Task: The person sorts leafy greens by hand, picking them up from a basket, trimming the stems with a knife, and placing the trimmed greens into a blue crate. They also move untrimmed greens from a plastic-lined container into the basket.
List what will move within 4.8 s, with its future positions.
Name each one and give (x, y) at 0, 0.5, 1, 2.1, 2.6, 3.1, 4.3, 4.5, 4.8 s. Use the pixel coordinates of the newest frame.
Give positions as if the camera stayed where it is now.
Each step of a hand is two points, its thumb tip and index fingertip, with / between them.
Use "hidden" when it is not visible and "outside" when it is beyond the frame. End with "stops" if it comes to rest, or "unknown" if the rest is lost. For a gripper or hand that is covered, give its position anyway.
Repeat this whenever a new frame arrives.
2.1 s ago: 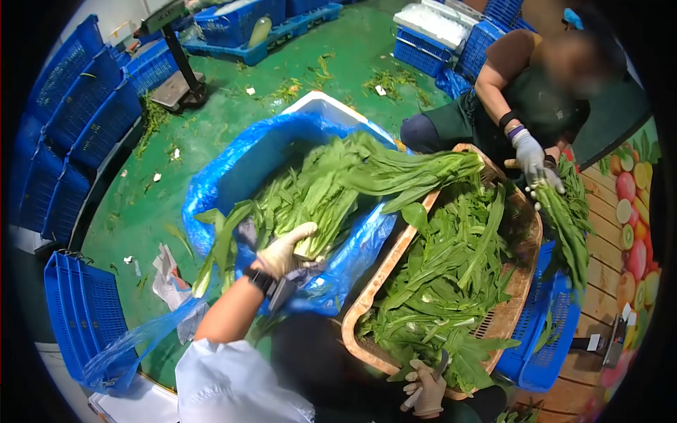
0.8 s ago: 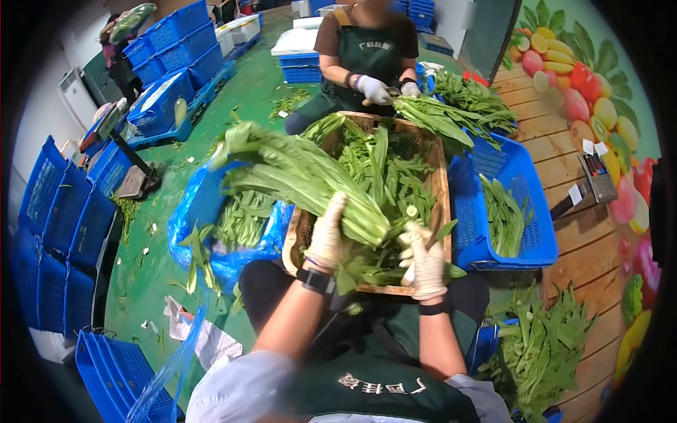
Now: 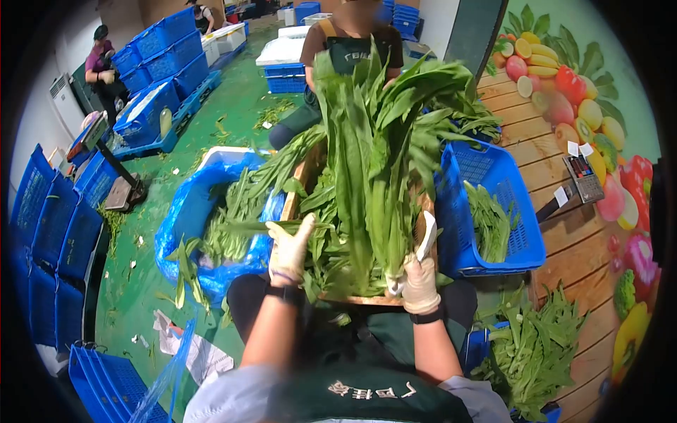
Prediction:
curved trimming knife: (422, 247) (430, 270) (399, 275) (431, 261) (404, 277) (415, 296) (398, 266) (392, 268) (399, 290)
long-leaf lettuce head: (379, 169) (347, 204) (355, 210) (336, 211) (375, 206) (414, 207) (326, 209) (329, 213) (336, 238)
left hand: (312, 217)/(289, 217) (335, 220)/(355, 217) (352, 241)/(355, 232) (346, 238)/(353, 230) (372, 249)/(366, 226) (293, 209)/(295, 221) (332, 237)/(360, 228) (330, 238)/(362, 230) (322, 230)/(362, 227)
right hand: (404, 250)/(397, 244) (411, 258)/(405, 258) (387, 267)/(388, 263) (422, 249)/(415, 247) (390, 266)/(392, 266) (427, 264)/(406, 264) (376, 270)/(379, 259) (373, 272)/(374, 265) (407, 265)/(396, 260)

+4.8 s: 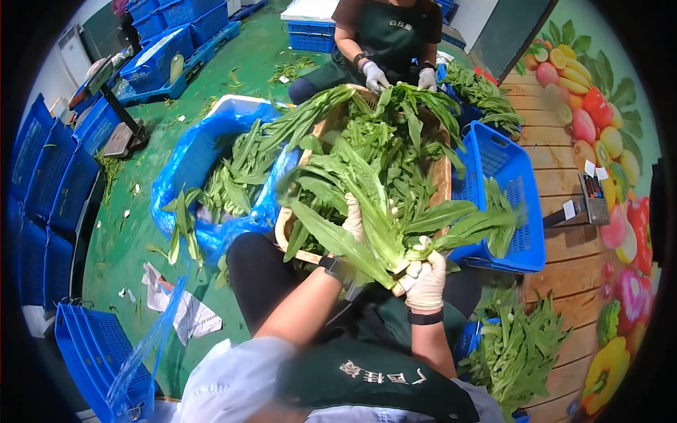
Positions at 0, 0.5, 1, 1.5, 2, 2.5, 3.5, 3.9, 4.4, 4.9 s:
curved trimming knife: (418, 271) (415, 248) (412, 253) (430, 253) (419, 253) (422, 286) (450, 267) (437, 225) (445, 236) (421, 247)
long-leaf lettuce head: (360, 206) (365, 200) (352, 202) (351, 187) (343, 188) (410, 158) (418, 190) (382, 172) (398, 204) (364, 189)
left hand: (347, 195)/(387, 198) (374, 214)/(380, 206) (356, 198)/(362, 199) (353, 194)/(364, 194) (344, 190)/(349, 198) (329, 181)/(324, 179) (372, 192)/(347, 161) (394, 209)/(395, 200) (394, 227)/(398, 209) (347, 185)/(371, 184)
right hand: (431, 247)/(419, 239) (405, 214)/(405, 208) (395, 232)/(398, 218) (411, 239)/(420, 223) (400, 251)/(410, 234) (441, 255)/(419, 255) (428, 271)/(448, 251) (412, 230)/(430, 207) (432, 218)/(429, 209) (409, 241)/(409, 235)

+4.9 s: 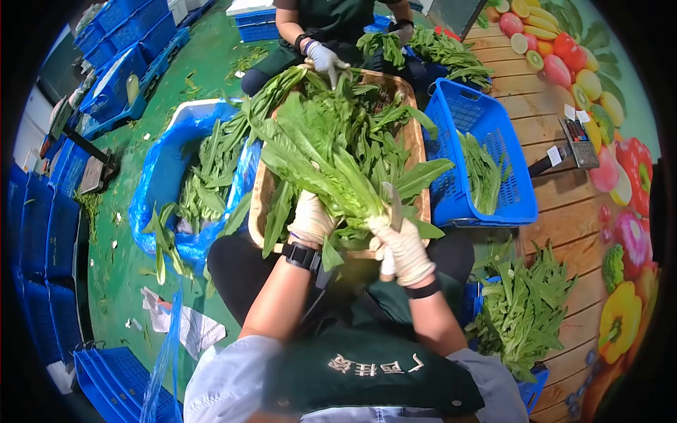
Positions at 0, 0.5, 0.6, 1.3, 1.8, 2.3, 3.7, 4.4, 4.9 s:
curved trimming knife: (395, 220) (388, 192) (379, 195) (418, 207) (471, 272) (503, 272) (440, 234) (473, 250) (551, 237)
long-leaf lettuce head: (323, 169) (294, 153) (290, 158) (317, 173) (374, 228) (420, 202) (341, 179) (383, 195) (508, 158)
left hand: (304, 169)/(331, 162) (318, 143)/(330, 132) (324, 150)/(333, 138) (316, 188)/(335, 162) (295, 152)/(311, 154) (280, 170)/(262, 158) (327, 186)/(369, 176) (296, 157)/(297, 159) (292, 173)/(280, 169)
right hand: (380, 216)/(380, 209) (373, 202)/(372, 196) (368, 208)/(366, 203) (395, 210)/(392, 189) (456, 265)/(450, 230) (479, 266)/(494, 232) (429, 223)/(430, 207) (452, 255)/(454, 225) (543, 224)/(542, 215)

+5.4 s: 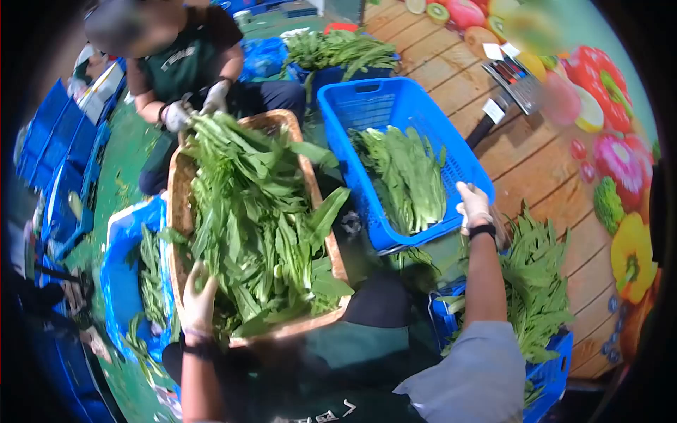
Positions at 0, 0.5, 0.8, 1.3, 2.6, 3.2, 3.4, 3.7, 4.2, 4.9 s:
curved trimming knife: (465, 209) (407, 252) (361, 281) (279, 324) (252, 328) (198, 304) (233, 298) (250, 292) (233, 324) (244, 321)
long-leaf lettuce head: hidden (150, 302) (150, 302) (150, 302) (97, 313) (154, 312) (173, 305) (178, 314) (156, 300) (180, 243)
left hand: (214, 279)/(201, 264) (201, 335)/(192, 327) (188, 297)/(184, 298) (132, 310)/(127, 316) (96, 317)/(104, 299) (135, 314)/(147, 288) (161, 309)/(171, 290) (169, 313)/(180, 292) (151, 329)/(177, 295) (174, 320)/(174, 299)
right hand: (459, 185)/(460, 186) (403, 271)/(393, 263) (307, 294)/(308, 284) (269, 327)/(270, 320) (242, 333)/(244, 323) (199, 318)/(198, 311) (228, 309)/(231, 305) (246, 307)/(250, 311) (210, 328)/(210, 312) (230, 314)/(229, 314)

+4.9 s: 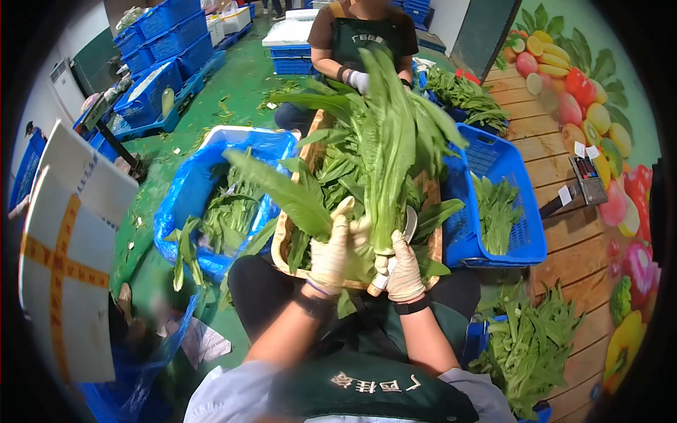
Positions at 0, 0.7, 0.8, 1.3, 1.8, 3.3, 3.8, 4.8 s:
curved trimming knife: (400, 245) (408, 261) (415, 259) (410, 262) (401, 252) (388, 276) (391, 271) (409, 269)
long-leaf lettuce head: (383, 164) (366, 182) (371, 190) (368, 204) (365, 206) (363, 204) (354, 204) (357, 208)
left hand: (345, 216)/(346, 202) (344, 209)/(353, 195) (338, 211)/(355, 198) (357, 217)/(371, 213) (355, 217)/(358, 209) (344, 214)/(363, 211) (344, 218)/(354, 212) (355, 237)/(372, 230)
right hand: (395, 234)/(383, 237) (387, 258)/(388, 261) (392, 257)/(391, 266) (391, 257)/(399, 249) (392, 249)/(393, 240) (389, 251)/(389, 249) (388, 247)/(391, 242) (421, 255)/(410, 248)

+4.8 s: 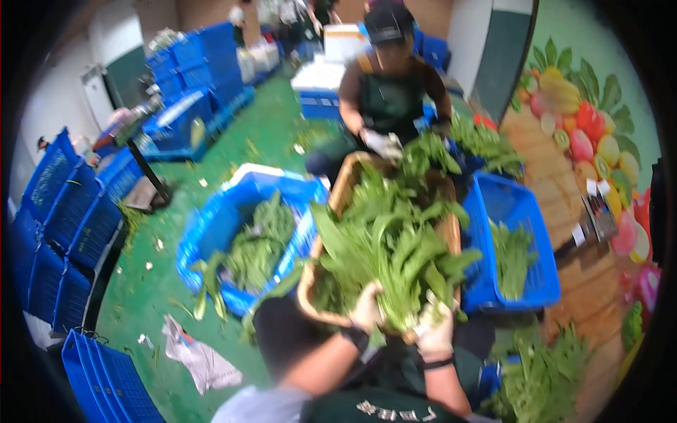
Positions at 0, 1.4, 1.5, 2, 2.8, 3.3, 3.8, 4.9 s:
curved trimming knife: (429, 315) (449, 290) (436, 288) (422, 327) (523, 312) (516, 310) (524, 303) (468, 328)
long-leaf lettuce head: (386, 259) (396, 243) (410, 238) (387, 264) (453, 269) (448, 274) (459, 266) (455, 261)
left hand: (381, 285)/(397, 279) (400, 303)/(376, 263) (393, 294)/(390, 271) (385, 284)/(393, 278) (341, 253)/(318, 228) (381, 235)/(396, 223) (323, 234)/(309, 208) (399, 294)/(392, 256)
right hand: (442, 302)/(431, 295) (434, 282)/(431, 271) (425, 279)/(420, 270) (410, 318)/(412, 314) (502, 317)/(506, 297) (491, 323)/(504, 285) (512, 297)/(505, 295) (483, 297)/(470, 303)

